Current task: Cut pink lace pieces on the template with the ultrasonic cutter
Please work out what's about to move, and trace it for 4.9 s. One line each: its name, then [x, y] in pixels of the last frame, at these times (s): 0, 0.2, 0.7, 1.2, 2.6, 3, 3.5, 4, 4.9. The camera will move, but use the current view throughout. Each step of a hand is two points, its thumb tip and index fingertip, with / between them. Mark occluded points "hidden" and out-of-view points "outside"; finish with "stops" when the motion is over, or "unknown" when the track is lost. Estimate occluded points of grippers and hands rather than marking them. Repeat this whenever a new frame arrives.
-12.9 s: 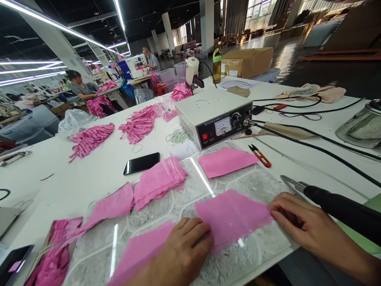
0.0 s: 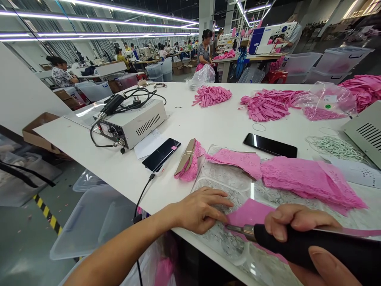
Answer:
black handheld ultrasonic cutter: [324, 249] [330, 251] outside outside [352, 225] [352, 227] [342, 230] outside outside
left hand: [213, 216]/[227, 226] [210, 215]/[226, 225] [210, 222]/[229, 228] [210, 225]/[230, 229] [207, 230]/[226, 232] [207, 230]/[226, 233] [208, 230]/[226, 234] [208, 228]/[229, 233] [234, 223]/[250, 213]
right hand: [310, 240]/[300, 230] [313, 239]/[303, 231] [337, 198]/[339, 196] [330, 196]/[332, 194] [318, 207]/[315, 204] [313, 206]/[312, 205] [300, 212]/[292, 208] [334, 208]/[331, 205] [373, 204]/[374, 204]

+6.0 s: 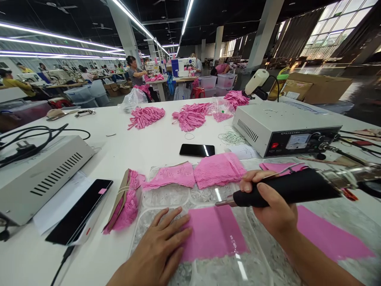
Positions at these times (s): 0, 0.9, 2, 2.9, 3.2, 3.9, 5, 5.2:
black handheld ultrasonic cutter: [292, 188] [317, 189] [333, 202] [347, 216] [346, 218] [362, 218] outside outside
left hand: [177, 245]/[195, 230] [176, 244]/[194, 229] [173, 248]/[192, 237] [174, 249]/[193, 238] [174, 250]/[192, 238] [174, 249]/[192, 237] outside/[303, 262] outside/[300, 264]
right hand: [259, 182]/[260, 183] [280, 183]/[280, 183] [293, 194]/[287, 192] [316, 208]/[305, 205] [321, 214]/[308, 208] [337, 210]/[321, 206] [344, 191]/[339, 188] [342, 190]/[339, 189]

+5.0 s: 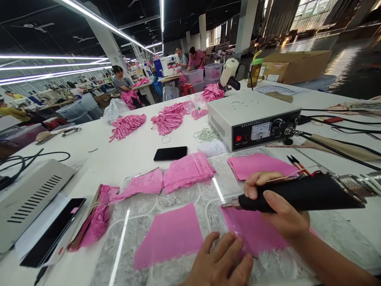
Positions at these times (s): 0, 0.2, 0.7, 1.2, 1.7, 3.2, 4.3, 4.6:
black handheld ultrasonic cutter: [305, 195] [301, 193] [308, 205] [314, 203] [320, 219] [355, 202] [370, 200] [367, 201]
left hand: outside/[250, 257] outside/[249, 258] [253, 285]/[254, 279] outside/[254, 280] outside/[254, 281] [239, 256]/[235, 229] [240, 252]/[232, 224] [239, 251]/[232, 224]
right hand: [265, 189]/[261, 186] [262, 188]/[261, 188] [282, 200]/[275, 197] [289, 201]/[280, 199] [294, 214]/[286, 212] [327, 190]/[322, 188] [337, 189]/[332, 186] [326, 190]/[321, 187]

